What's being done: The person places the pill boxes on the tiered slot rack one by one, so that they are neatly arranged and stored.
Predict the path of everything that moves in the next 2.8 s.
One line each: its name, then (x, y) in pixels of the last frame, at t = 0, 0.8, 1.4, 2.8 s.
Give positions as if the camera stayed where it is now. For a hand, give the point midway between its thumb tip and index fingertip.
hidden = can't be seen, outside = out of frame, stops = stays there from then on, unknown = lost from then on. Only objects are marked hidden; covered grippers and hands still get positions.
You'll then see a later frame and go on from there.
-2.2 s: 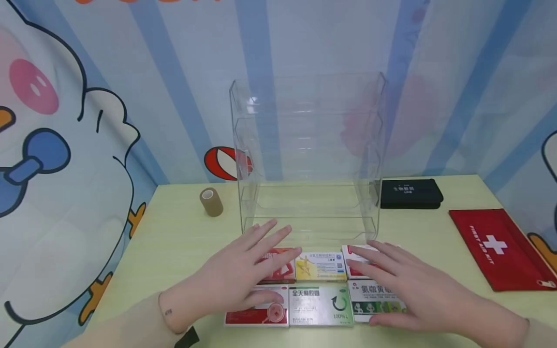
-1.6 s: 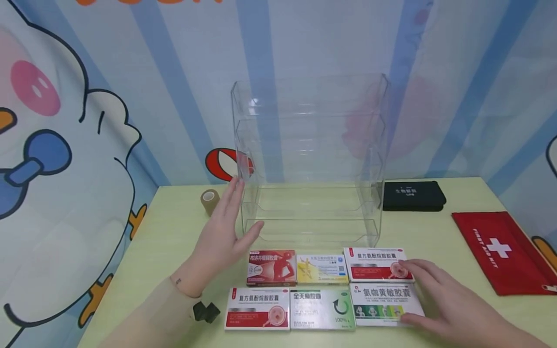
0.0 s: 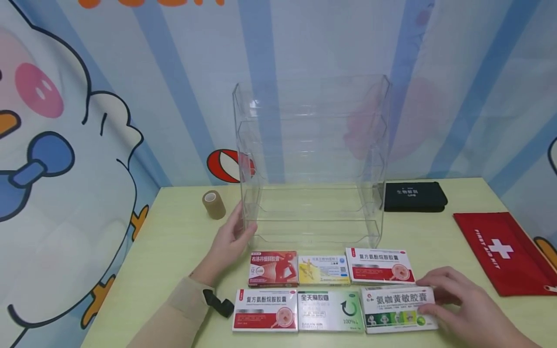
white pill box with green picture strip: (399, 309) (357, 224) (313, 144) (280, 88)
right hand: (402, 289) (371, 215) (334, 143) (300, 88)

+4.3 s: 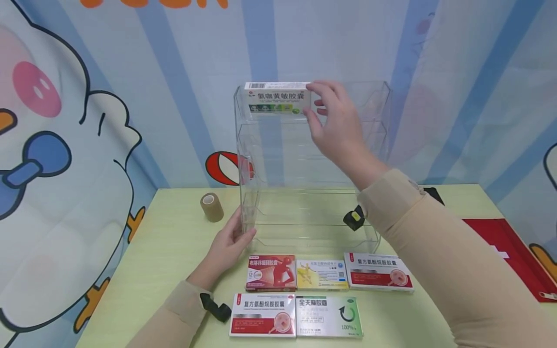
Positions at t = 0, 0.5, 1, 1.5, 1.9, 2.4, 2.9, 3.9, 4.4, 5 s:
right hand: (303, 104) (298, 134) (308, 166) (322, 196) (330, 221) (334, 254) (333, 282) (337, 298) stops

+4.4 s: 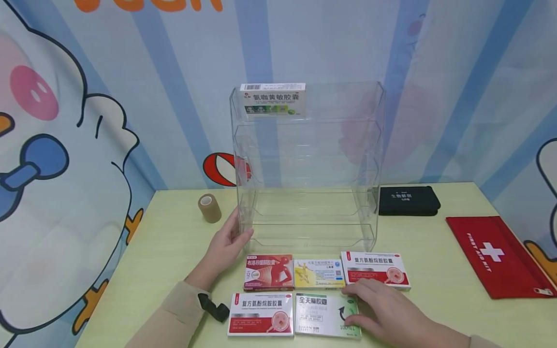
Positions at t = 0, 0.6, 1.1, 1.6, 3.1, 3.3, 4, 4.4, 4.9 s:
white and green pill box with ring logo: (328, 315) (328, 319) (327, 308) (332, 254) (350, 97) (350, 82) (351, 70) (350, 80) (347, 90)
right hand: (335, 299) (335, 301) (338, 289) (345, 243) (368, 99) (368, 86) (368, 73) (364, 82) (359, 90)

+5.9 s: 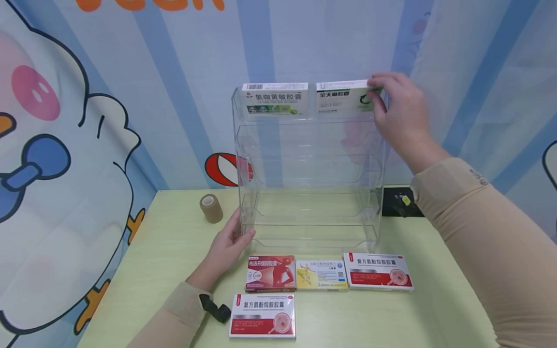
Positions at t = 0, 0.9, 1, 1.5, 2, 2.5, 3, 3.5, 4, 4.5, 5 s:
right hand: (360, 95) (358, 99) (358, 100) (357, 120) (346, 154) (320, 206) (299, 245) (284, 277) (278, 293) (279, 299) (281, 302)

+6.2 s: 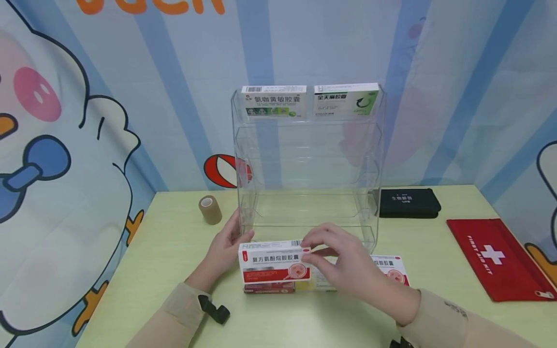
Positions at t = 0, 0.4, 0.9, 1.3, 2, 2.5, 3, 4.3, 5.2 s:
red and white pill box: (275, 262) (291, 210) (290, 162) (296, 136) (283, 131) (278, 139) (272, 139) stops
right hand: (300, 248) (315, 204) (314, 161) (318, 139) (306, 132) (299, 137) (294, 138) (296, 155) (334, 204)

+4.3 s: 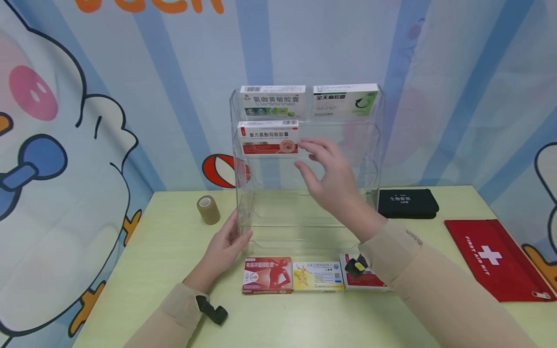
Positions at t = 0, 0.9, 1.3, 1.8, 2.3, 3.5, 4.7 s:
red and white pill box: (373, 273) (373, 273) (373, 273) (373, 273) (373, 273) (382, 277) (357, 194)
right hand: (295, 156) (332, 204) (351, 227) (365, 246) (367, 256) (381, 260) (370, 190)

